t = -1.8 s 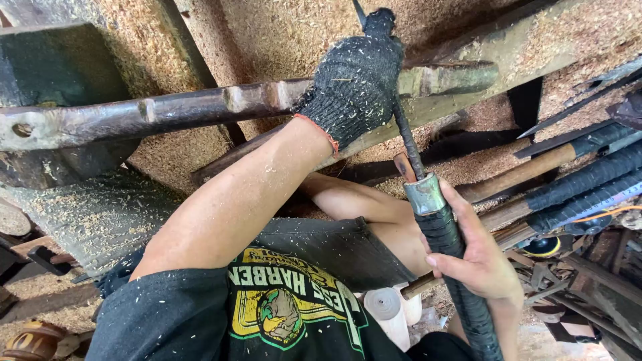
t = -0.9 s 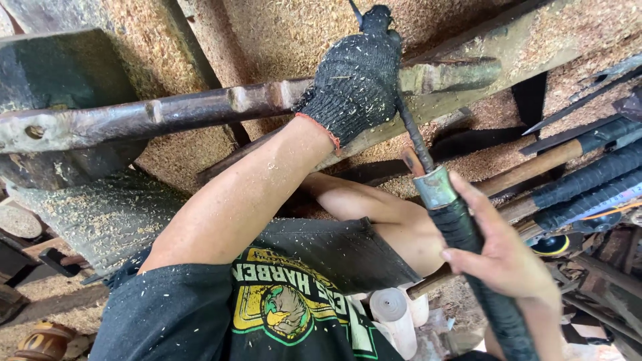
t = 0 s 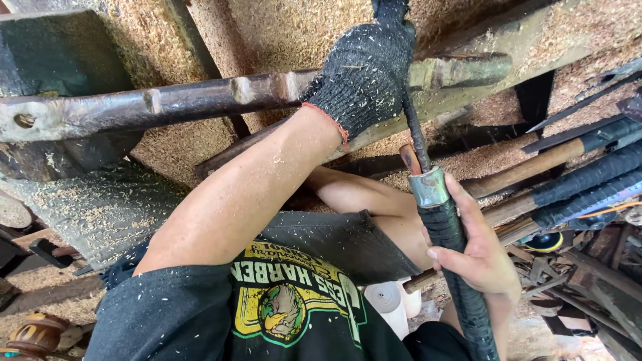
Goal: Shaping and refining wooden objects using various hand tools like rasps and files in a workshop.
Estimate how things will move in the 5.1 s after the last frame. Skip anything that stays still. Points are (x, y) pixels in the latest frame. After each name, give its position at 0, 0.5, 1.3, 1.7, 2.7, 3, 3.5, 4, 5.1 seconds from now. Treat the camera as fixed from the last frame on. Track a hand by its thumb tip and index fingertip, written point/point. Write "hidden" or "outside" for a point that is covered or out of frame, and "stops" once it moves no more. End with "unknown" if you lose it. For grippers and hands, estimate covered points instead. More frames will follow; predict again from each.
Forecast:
long turning chisel with black-wrapped handle and wedged metal collar: (437, 219) (430, 218) (446, 218) (438, 214) (431, 210) (435, 211) (463, 209) (445, 210) (447, 211)
left hand: (394, 69)/(398, 40) (399, 61)/(402, 45) (391, 70)/(396, 31) (396, 62)/(398, 40) (405, 44)/(402, 30) (399, 53)/(401, 25) (397, 67)/(396, 30) (406, 47)/(401, 8) (405, 48)/(402, 7)
right hand: (430, 258)/(447, 178) (420, 253)/(441, 180) (440, 257)/(452, 177) (429, 250)/(446, 175) (421, 245)/(442, 176) (427, 246)/(447, 177) (459, 253)/(471, 180) (437, 246)/(452, 174) (440, 249)/(455, 175)

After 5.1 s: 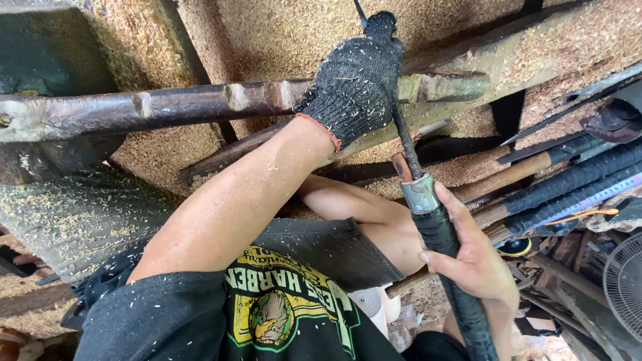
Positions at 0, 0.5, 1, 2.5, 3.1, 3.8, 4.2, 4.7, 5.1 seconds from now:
long turning chisel with black-wrapped handle and wedged metal collar: (430, 223) (451, 220) (434, 219) (420, 217) (418, 216) (431, 238) (415, 277) (401, 275) (370, 268)
long notched tool-rest bar with holes: (243, 98) (243, 98) (243, 98) (243, 98) (243, 98) (243, 98) (243, 98) (243, 98) (227, 109)
left hand: (389, 67)/(386, 29) (386, 88)/(383, 59) (385, 83)/(383, 39) (386, 75)/(390, 54) (389, 67)/(392, 48) (372, 92)/(397, 51) unknown
right hand: (424, 259)/(437, 187) (448, 260)/(454, 182) (428, 259)/(440, 184) (408, 249)/(427, 186) (409, 253)/(428, 182) (420, 270)/(438, 204) (407, 310)/(428, 249) (390, 306)/(413, 247) (366, 301)/(382, 242)

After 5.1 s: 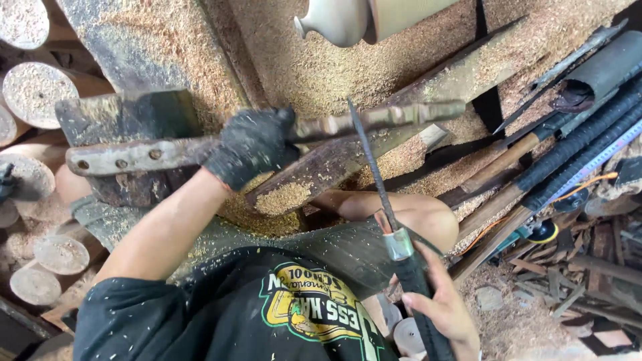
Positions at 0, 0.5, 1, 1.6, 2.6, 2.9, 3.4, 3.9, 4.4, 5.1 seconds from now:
long turning chisel with black-wrapped handle and wedged metal collar: (406, 269) (381, 256) (369, 236) (377, 237) (398, 234) (392, 237) (367, 246) (362, 245) (389, 240) (403, 255)
long notched tool-rest bar with holes: (271, 138) (293, 141) (310, 141) stops
left hand: (299, 153)/(285, 125) (364, 143)/(383, 119) (358, 140)/(358, 120) (360, 143)/(358, 122) (363, 144)/(362, 127) (362, 146)/(360, 126) (352, 152)/(356, 129) (349, 153)/(353, 130) (361, 147)/(362, 126) (378, 126)/(391, 101)
right hand: (407, 300)/(414, 245) (399, 287)/(391, 246) (349, 286)/(384, 226) (360, 288)/(390, 225) (391, 284)/(408, 221) (383, 290)/(404, 225) (347, 296)/(384, 234) (343, 294)/(380, 233) (380, 292)/(400, 227) (393, 322)/(415, 252)

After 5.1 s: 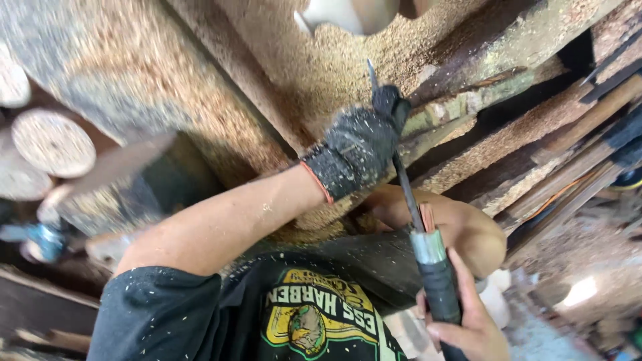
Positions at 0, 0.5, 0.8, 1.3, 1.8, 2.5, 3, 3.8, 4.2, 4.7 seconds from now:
long turning chisel with black-wrapped handle and wedged metal collar: (434, 273) (380, 263) (366, 256) (378, 251) (399, 252) (395, 253) (376, 258) (392, 247) (400, 241) (404, 237)
left hand: (387, 136)/(397, 105) (355, 144)/(360, 115) (351, 156)/(359, 122) (353, 155)/(355, 127) (354, 153)/(354, 126) (356, 153)/(361, 126) (353, 157)/(363, 127) (361, 151)/(366, 121) (362, 153)/(366, 117) (361, 153)/(359, 123)
right hand: (433, 332)/(449, 253) (367, 321)/(394, 246) (350, 310)/(382, 239) (367, 305)/(391, 231) (396, 304)/(411, 230) (391, 303)/(408, 232) (366, 308)/(393, 239) (394, 301)/(409, 228) (406, 292)/(413, 219) (412, 284)/(404, 209)

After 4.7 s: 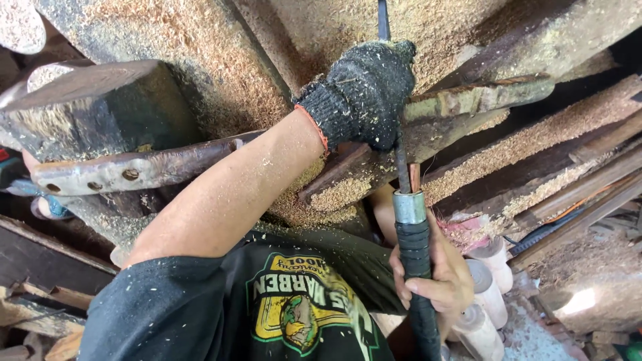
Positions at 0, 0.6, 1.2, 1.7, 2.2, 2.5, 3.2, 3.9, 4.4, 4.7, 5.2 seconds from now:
long turning chisel with black-wrapped handle and wedged metal collar: (412, 234) (407, 236) (417, 231) (419, 228) (422, 228) (420, 229) (417, 239) (408, 247) (394, 236) (400, 270) hidden
left hand: (381, 136)/(385, 101) (378, 133)/(382, 98) (385, 132)/(390, 91) (384, 134)/(392, 89) (387, 132)/(390, 93) (388, 131)/(391, 92) (382, 133)/(387, 96) (379, 142)/(392, 97) (373, 138)/(395, 99) (370, 22)/outside outside
right hand: (412, 285)/(416, 204) (404, 292)/(417, 214) (419, 282)/(430, 201) (425, 278)/(436, 200) (431, 277)/(438, 197) (429, 279)/(428, 196) (413, 292)/(415, 209) (394, 302)/(418, 228) (367, 297)/(403, 226) (381, 333)/(417, 279) unknown

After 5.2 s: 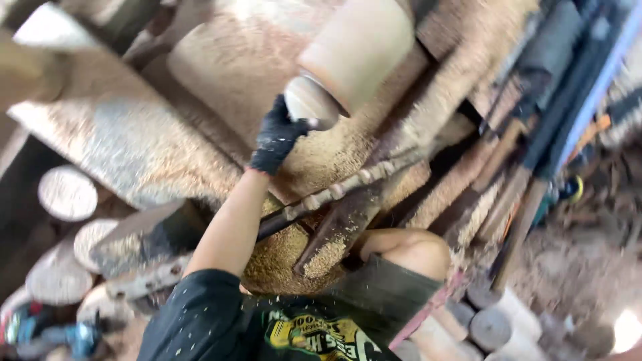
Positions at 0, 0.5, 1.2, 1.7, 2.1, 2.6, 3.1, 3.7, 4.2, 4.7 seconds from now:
long turning chisel with black-wrapped handle and wedged metal collar: hidden hidden (589, 44) (540, 81) stops
long hooked turning tool with black-wrapped handle: (567, 100) (567, 100) (567, 100) (567, 100) outside outside (598, 191) (437, 213) (369, 216) (371, 213)
long notched tool-rest bar with holes: (281, 218) (281, 218) (311, 160) (304, 137) (304, 137) (304, 137) (304, 137) (295, 167) (296, 177) (296, 177)
left hand: (315, 117)/(299, 91) (279, 195)/(241, 165) (329, 193)/(301, 171) (340, 63)/(302, 23) (335, 65)/(301, 22) (331, 75)/(305, 24) (332, 100)/(312, 66) (331, 165)/(320, 142) (344, 148)/(352, 115) (343, 151)/(340, 137)

